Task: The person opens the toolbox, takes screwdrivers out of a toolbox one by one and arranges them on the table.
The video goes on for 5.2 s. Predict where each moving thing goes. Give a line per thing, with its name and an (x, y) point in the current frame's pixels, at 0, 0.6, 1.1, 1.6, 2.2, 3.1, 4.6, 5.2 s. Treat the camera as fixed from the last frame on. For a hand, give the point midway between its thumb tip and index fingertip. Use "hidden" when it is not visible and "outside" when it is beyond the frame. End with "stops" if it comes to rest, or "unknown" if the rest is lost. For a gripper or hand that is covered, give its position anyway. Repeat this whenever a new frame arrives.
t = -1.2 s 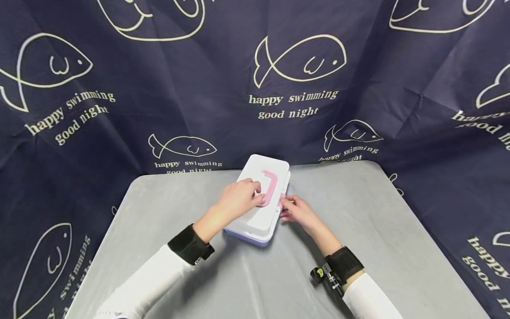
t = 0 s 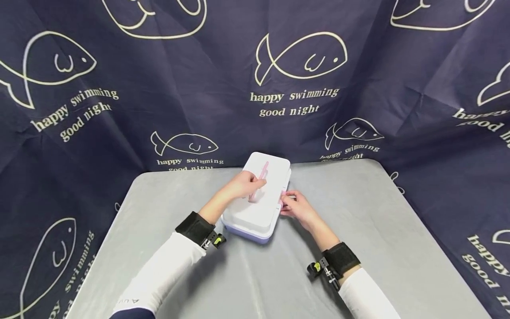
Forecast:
white and lavender plastic toolbox: (257, 198) (255, 206) (253, 227) (254, 228) (255, 227) (254, 226) (253, 226) (248, 224)
left hand: (255, 187) (256, 198) (255, 221) (261, 230) (270, 236) (271, 235) (281, 215) (263, 203)
right hand: (279, 198) (280, 203) (279, 221) stops

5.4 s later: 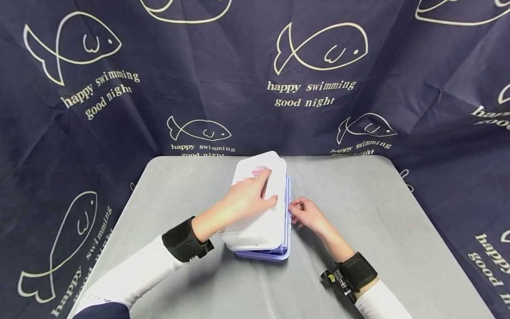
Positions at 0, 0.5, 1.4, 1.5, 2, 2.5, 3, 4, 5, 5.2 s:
white and lavender plastic toolbox: (258, 208) (256, 208) (266, 206) (266, 205) (258, 205) (251, 206) (247, 208) stops
left hand: (270, 185) (255, 181) (244, 180) (238, 179) (212, 184) (195, 186) (188, 197) (196, 214) (186, 222) (187, 223)
right hand: (288, 209) (289, 211) (299, 208) (299, 207) (299, 207) (298, 207) (300, 208) (299, 206) (284, 186) (249, 180)

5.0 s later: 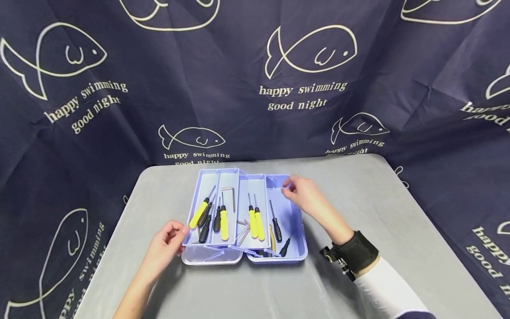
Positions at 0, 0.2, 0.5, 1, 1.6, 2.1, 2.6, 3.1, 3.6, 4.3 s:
yellow-handled screwdriver: (202, 209) (202, 209) (202, 209) (195, 221) (197, 217) (197, 220) (202, 213) (212, 199) (248, 194) (307, 196)
right hand: (281, 191) (245, 187) (202, 198) (190, 217) (190, 215) (190, 217) (193, 212) (205, 204) (240, 196) (304, 197)

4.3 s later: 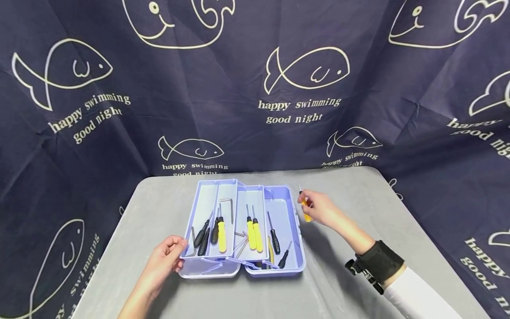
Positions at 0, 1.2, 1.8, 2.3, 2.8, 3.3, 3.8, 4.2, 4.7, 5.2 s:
yellow-handled screwdriver: (304, 206) (333, 220) (334, 220) (334, 221) (330, 223) (336, 233) stops
right hand: (301, 207) (333, 222) (336, 223) (337, 224) (329, 217) (266, 200) (206, 216) (195, 230) (193, 235) (190, 232)

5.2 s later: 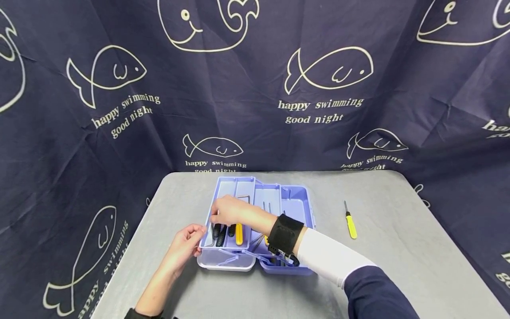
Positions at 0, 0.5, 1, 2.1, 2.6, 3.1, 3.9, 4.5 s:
black-handled screwdriver: (217, 228) (218, 216) (230, 207) (319, 205) (350, 212) (356, 220) (352, 223) (351, 221)
right hand: (209, 224) (212, 221) (223, 215) (316, 201) (349, 209) (355, 219) (352, 222) (349, 224)

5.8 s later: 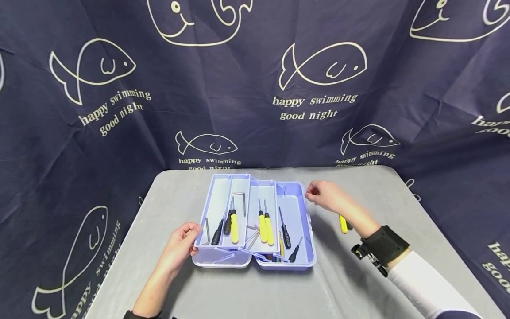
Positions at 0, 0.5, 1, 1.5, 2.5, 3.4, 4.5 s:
black-handled screwdriver: (218, 229) (218, 229) (218, 229) (217, 236) (217, 231) (234, 209) (340, 204)
right hand: (307, 197) (255, 191) (212, 208) (209, 230) (207, 226) (230, 214) (338, 206)

